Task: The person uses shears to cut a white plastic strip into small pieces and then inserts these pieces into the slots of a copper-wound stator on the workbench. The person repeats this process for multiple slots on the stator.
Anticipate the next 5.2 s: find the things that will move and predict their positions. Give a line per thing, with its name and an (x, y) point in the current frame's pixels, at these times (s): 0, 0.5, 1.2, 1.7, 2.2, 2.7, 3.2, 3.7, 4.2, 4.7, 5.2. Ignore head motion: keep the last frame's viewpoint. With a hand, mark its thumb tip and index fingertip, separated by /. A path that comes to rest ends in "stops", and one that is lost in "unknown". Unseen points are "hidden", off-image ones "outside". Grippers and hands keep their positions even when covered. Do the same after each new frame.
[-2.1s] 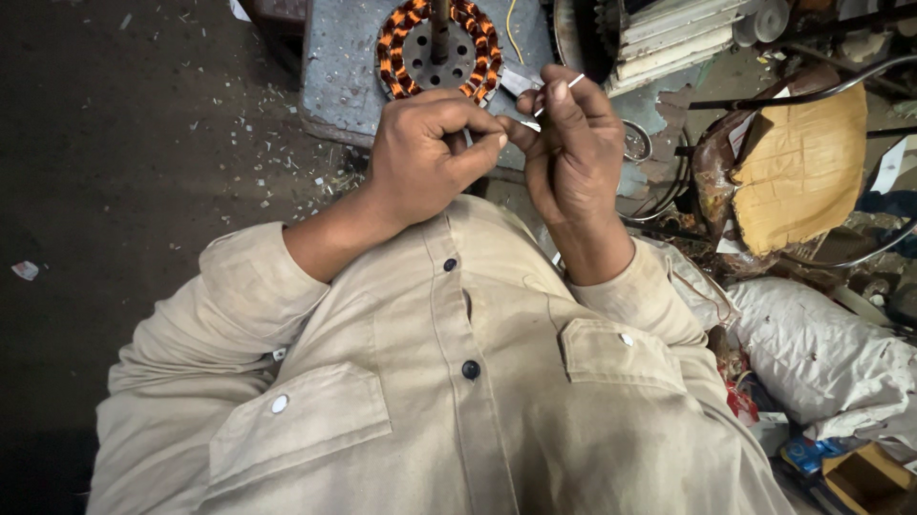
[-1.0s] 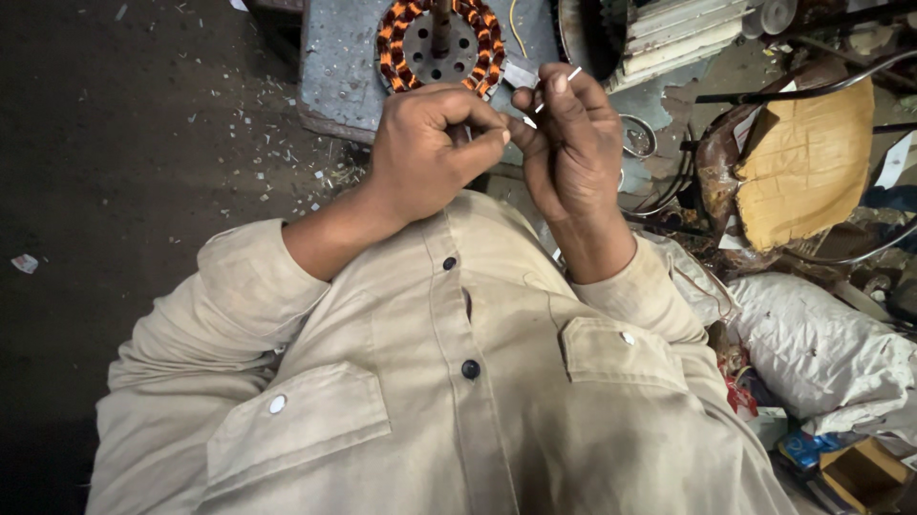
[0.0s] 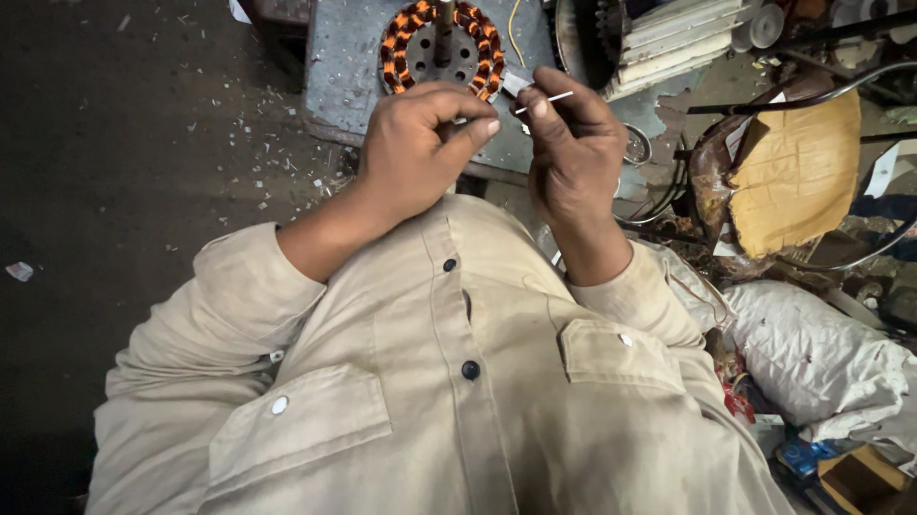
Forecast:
copper-wound stator with dark hub: (441, 51) (441, 51) (441, 51) (441, 51) (441, 51) (441, 51) (442, 46) (445, 51) (460, 76) stops
short white plastic piece: (545, 102) (518, 100) hidden hidden hidden hidden hidden hidden (487, 130) (503, 133) (483, 140)
left hand: (496, 125)/(491, 110) (495, 121)/(487, 105) (520, 79)/(505, 67) (516, 51)/(503, 42) (513, 45)/(499, 36) (462, 111)/(460, 90) (465, 102)/(454, 90) (477, 125)/(439, 74) (450, 146)/(444, 122) (452, 140)/(444, 120) (437, 142)/(437, 105)
right hand: (539, 106)/(545, 75) (504, 105)/(514, 82) (498, 102)/(507, 70) (495, 96)/(496, 59) (492, 88)/(487, 51) (517, 99)/(530, 83) (489, 68)/(493, 42) (493, 77)/(497, 63) (496, 120)/(501, 110) (499, 136)/(511, 100) (485, 150)/(515, 101)

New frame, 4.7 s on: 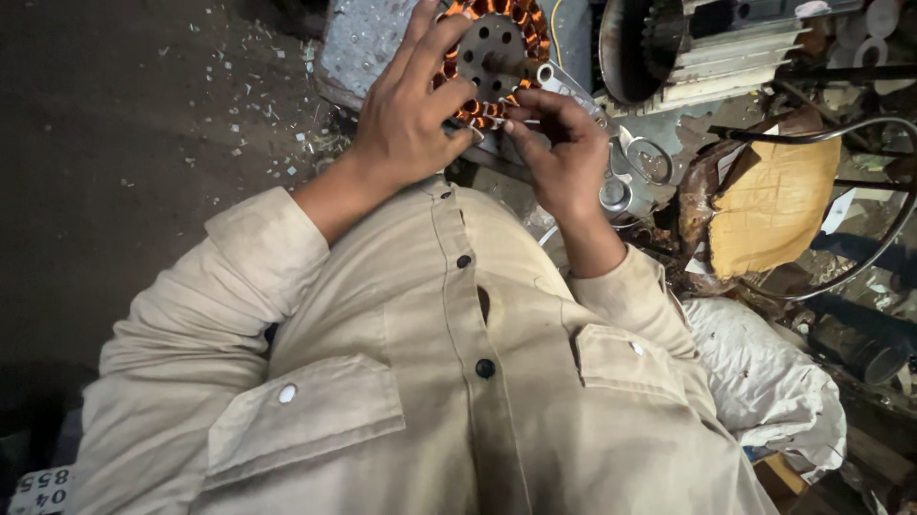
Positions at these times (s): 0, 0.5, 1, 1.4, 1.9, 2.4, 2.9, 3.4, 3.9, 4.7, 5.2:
copper-wound stator with dark hub: (490, 54) (485, 58) (482, 39) (493, 52) (494, 61) (484, 61) (482, 67) (479, 67) stops
short white plastic piece: (513, 123) (494, 128) (488, 104) (487, 127) (491, 139) (466, 135) (461, 127) (452, 129) (438, 129) stops
left hand: (461, 123)/(457, 101) (446, 123)/(453, 85) (461, 138)/(464, 103) (454, 123)/(461, 114) (455, 133)/(458, 126) (453, 142)/(461, 125) (438, 149)/(443, 131) (420, 151)/(431, 130) (411, 157)/(426, 134) (416, 156)/(417, 138) (417, 147)/(430, 131)
right hand: (508, 126)/(526, 91) (494, 139)/(534, 95) (476, 128)/(493, 100) (481, 135)/(491, 116) (476, 144)/(494, 123) (465, 145)/(481, 129) (452, 148)/(466, 129) (442, 149)/(454, 130) (434, 155)/(441, 128) stops

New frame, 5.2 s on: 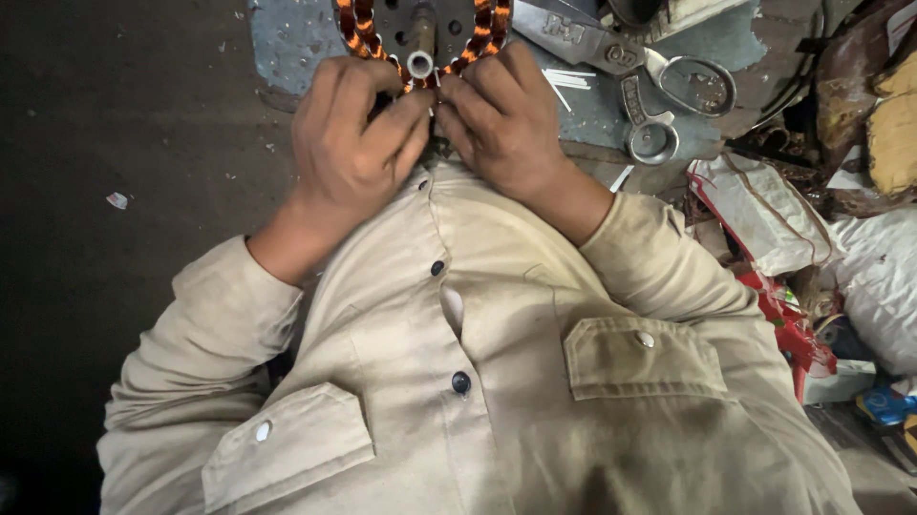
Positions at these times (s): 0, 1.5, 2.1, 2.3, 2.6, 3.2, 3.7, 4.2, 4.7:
copper-wound stator with dark hub: (423, 20) outside outside outside outside outside outside outside outside
left hand: (418, 113)/(421, 94) (436, 84)/(433, 39) (469, 65)/(463, 9) (486, 62)/(488, 9) (507, 51)/(500, 34) (514, 12)/outside outside outside outside
right hand: (443, 110)/(441, 82) (462, 73)/(477, 27) (526, 35)/(535, 8) (523, 58)/(526, 5) (515, 56)/(521, 15) outside outside outside outside

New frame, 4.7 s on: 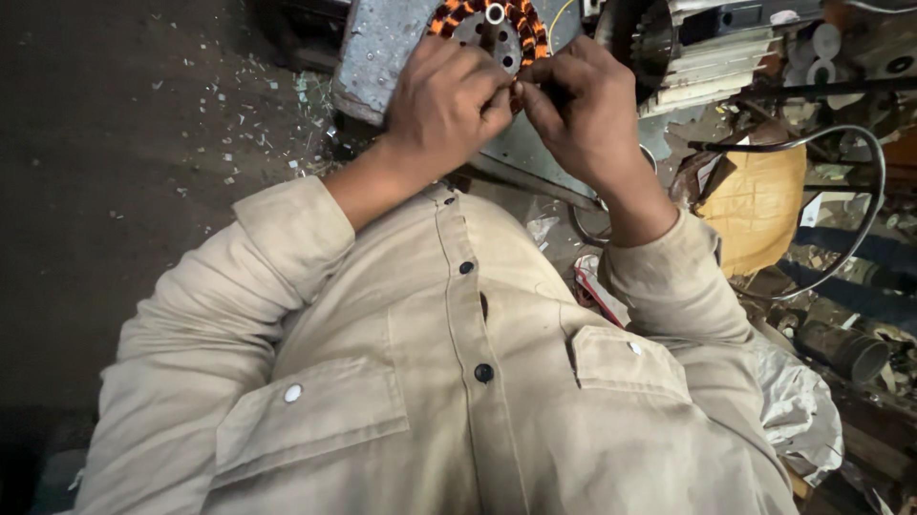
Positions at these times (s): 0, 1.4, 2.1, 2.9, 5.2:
right hand: (527, 90)/(534, 76) (505, 88)/(510, 82) (507, 89)/(514, 78) (512, 98)/(510, 96) outside

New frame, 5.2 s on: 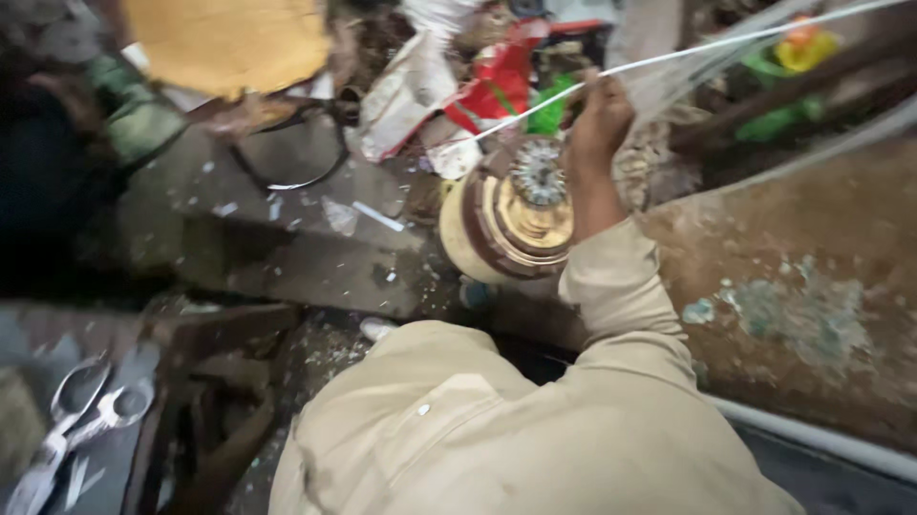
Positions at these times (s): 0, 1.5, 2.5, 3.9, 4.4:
long white plastic strip: (630, 67) outside hidden hidden hidden
right hand: (600, 63)/(584, 72) outside outside outside outside

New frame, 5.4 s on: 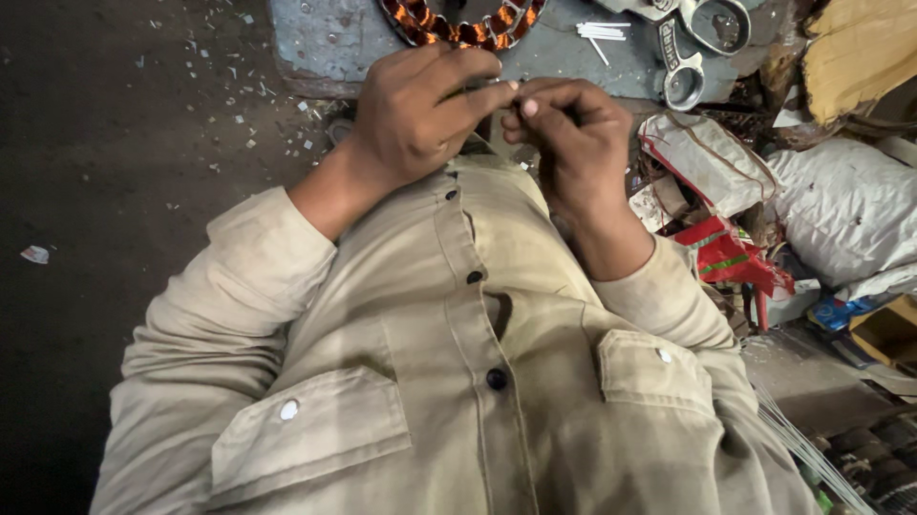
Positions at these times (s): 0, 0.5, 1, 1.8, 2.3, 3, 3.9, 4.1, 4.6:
left hand: (477, 102)/(506, 85) (485, 106)/(502, 88) (497, 101)/(507, 86) (511, 106)/(510, 84) (497, 96)/(507, 70) (508, 63)/(519, 35) (515, 62)/(522, 40) stops
right hand: (535, 102)/(532, 102) (547, 90)/(542, 80) (532, 108)/(541, 76) (533, 93)/(544, 82) (520, 91)/(525, 83) (534, 56)/(541, 39) (524, 36)/(530, 26) stops

